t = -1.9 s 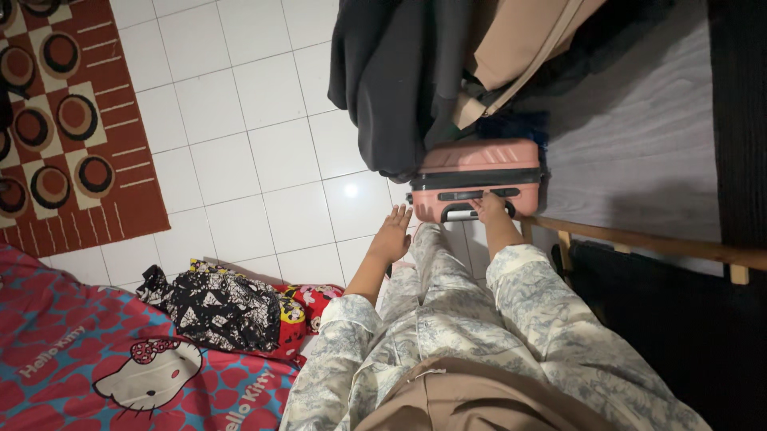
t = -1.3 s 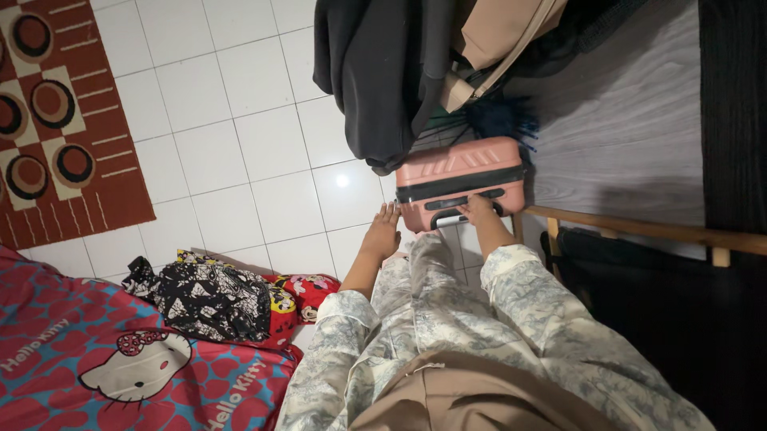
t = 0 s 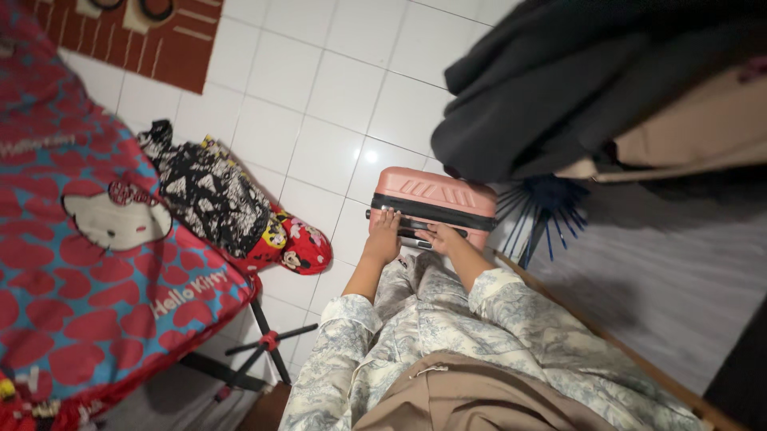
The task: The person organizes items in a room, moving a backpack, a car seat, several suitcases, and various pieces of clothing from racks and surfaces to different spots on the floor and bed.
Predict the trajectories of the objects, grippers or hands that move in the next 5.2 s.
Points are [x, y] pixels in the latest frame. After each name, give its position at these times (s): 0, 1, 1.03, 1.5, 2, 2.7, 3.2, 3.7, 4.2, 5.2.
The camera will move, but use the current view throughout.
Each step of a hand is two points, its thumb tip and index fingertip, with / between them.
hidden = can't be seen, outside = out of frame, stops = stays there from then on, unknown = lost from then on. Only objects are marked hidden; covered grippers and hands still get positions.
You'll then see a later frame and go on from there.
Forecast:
pink hard-shell suitcase: [434, 210] [359, 174] [354, 171] [311, 141] [289, 105] [226, 30] outside outside outside outside
left hand: [397, 239]/[397, 213] [302, 239]/[289, 216] [297, 238]/[284, 215] [257, 214]/[246, 193] [201, 143]/[187, 122] [142, 98]/[130, 82] [97, 52]/[86, 35] outside outside outside
right hand: [424, 220]/[419, 220] [358, 188]/[365, 181] [355, 185]/[362, 178] [312, 151]/[328, 143] [293, 125]/[307, 121] [222, 37]/[249, 49] outside outside outside outside

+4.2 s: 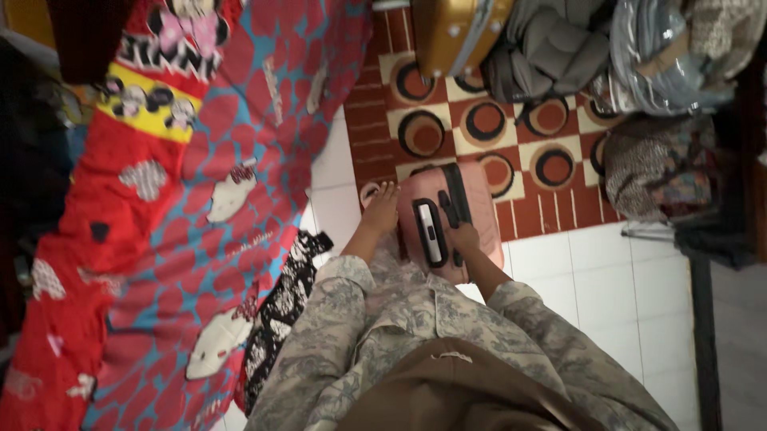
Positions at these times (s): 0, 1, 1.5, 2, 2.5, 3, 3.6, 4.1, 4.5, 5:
pink hard-shell suitcase: [448, 218] [395, 57] [390, 5] outside outside outside outside outside outside outside
left hand: [394, 212]/[398, 187] [343, 113]/[333, 87] [357, 59]/[350, 31] [359, 39]/[350, 8] [364, 0]/outside outside outside outside outside outside
right hand: [447, 228]/[454, 227] [394, 59]/[404, 68] [388, 7]/[403, 15] outside/[389, 5] [393, 51]/[383, 23] outside outside outside outside outside

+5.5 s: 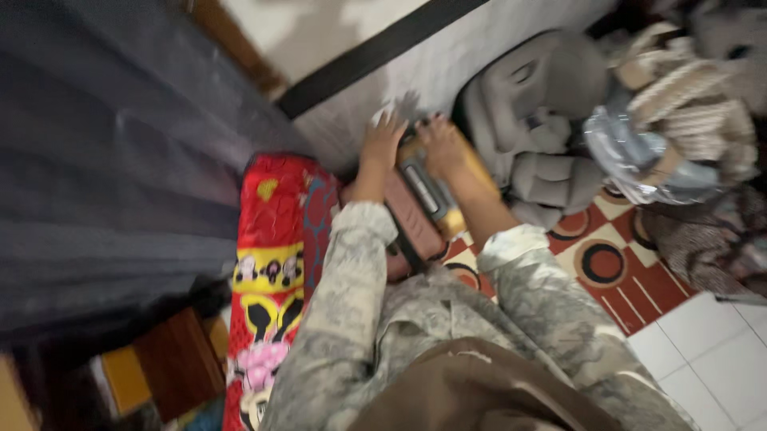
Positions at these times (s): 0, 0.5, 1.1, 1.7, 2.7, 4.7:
left hand: [396, 138]/[405, 119] [449, 201]/[478, 174] [582, 377]/[643, 395] outside outside unknown
right hand: [423, 155]/[419, 122] [501, 224]/[525, 194] outside outside outside unknown

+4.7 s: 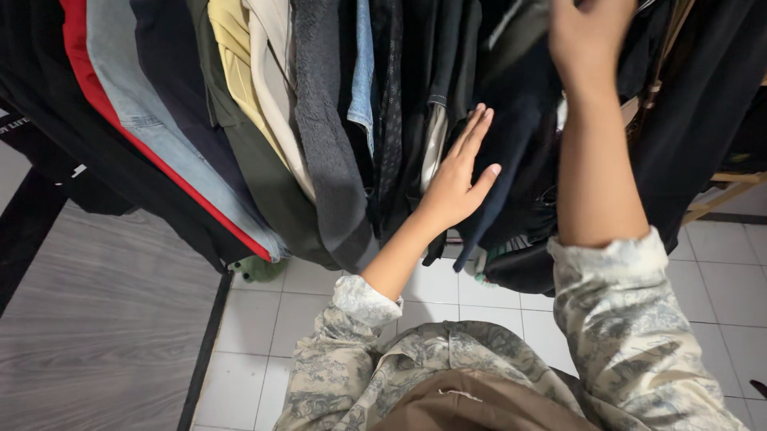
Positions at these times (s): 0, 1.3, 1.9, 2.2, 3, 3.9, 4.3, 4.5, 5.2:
bunch of navy and gray clothes on hangers: [515, 126] [383, 354] outside outside outside outside outside outside outside
left hand: [497, 166]/[490, 108] outside/[324, 428] outside outside outside outside outside outside outside
right hand: [573, 9]/outside outside outside outside unknown

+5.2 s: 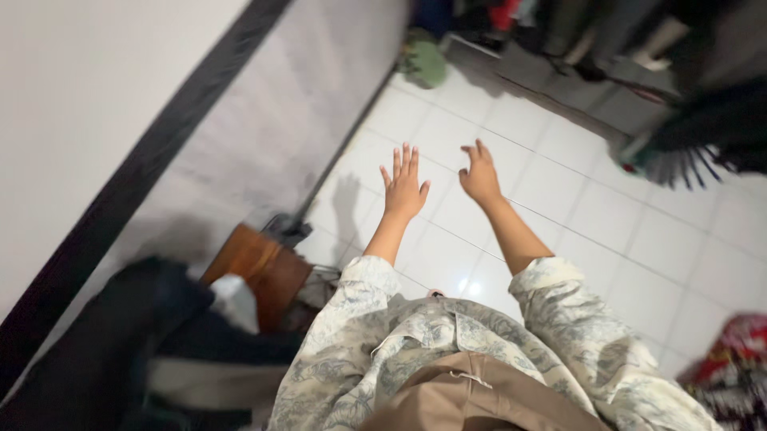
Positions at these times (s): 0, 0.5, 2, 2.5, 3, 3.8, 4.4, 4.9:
bunch of black denim and cream clothes on hangers: hidden hidden hidden hidden outside outside [655, 68] [494, 180]
left hand: [428, 183]/[413, 147] [581, 139]/[592, 97] outside outside outside [739, 53]/outside [620, 124]/[577, 82] [511, 198]/[469, 186]
right hand: [464, 172]/[463, 148] [620, 130]/[633, 106] unknown

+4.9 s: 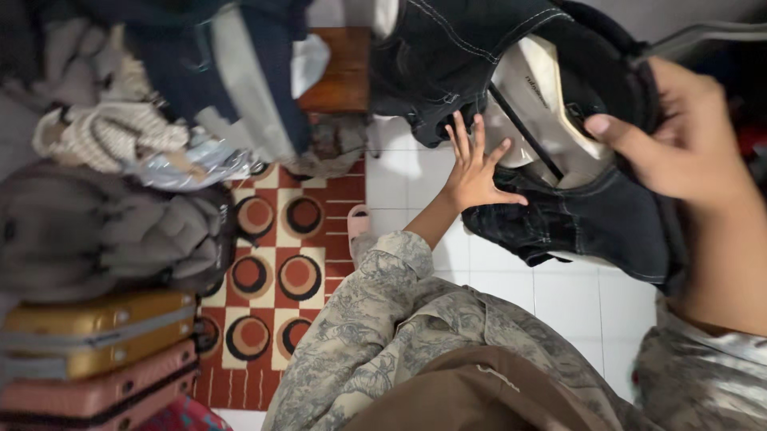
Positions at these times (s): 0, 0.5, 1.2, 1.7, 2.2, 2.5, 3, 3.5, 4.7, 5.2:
bunch of black denim and cream clothes on hangers: [527, 132] [227, 8] outside outside [237, 1] outside outside outside outside hidden
left hand: [523, 204]/[510, 137] [345, 62]/[272, 6] [164, 22]/[169, 13] outside [218, 10]/outside [209, 9]/outside [278, 5]/outside [378, 75]/[383, 21] [528, 132]/[583, 96] [683, 226]/outside
right hand: [597, 124]/[604, 103] outside outside [256, 13]/[255, 3] [247, 10]/[246, 4] [252, 27]/[242, 5] [320, 43]/[323, 15] [395, 65]/[408, 40] [553, 127]/[592, 104] [750, 252]/outside

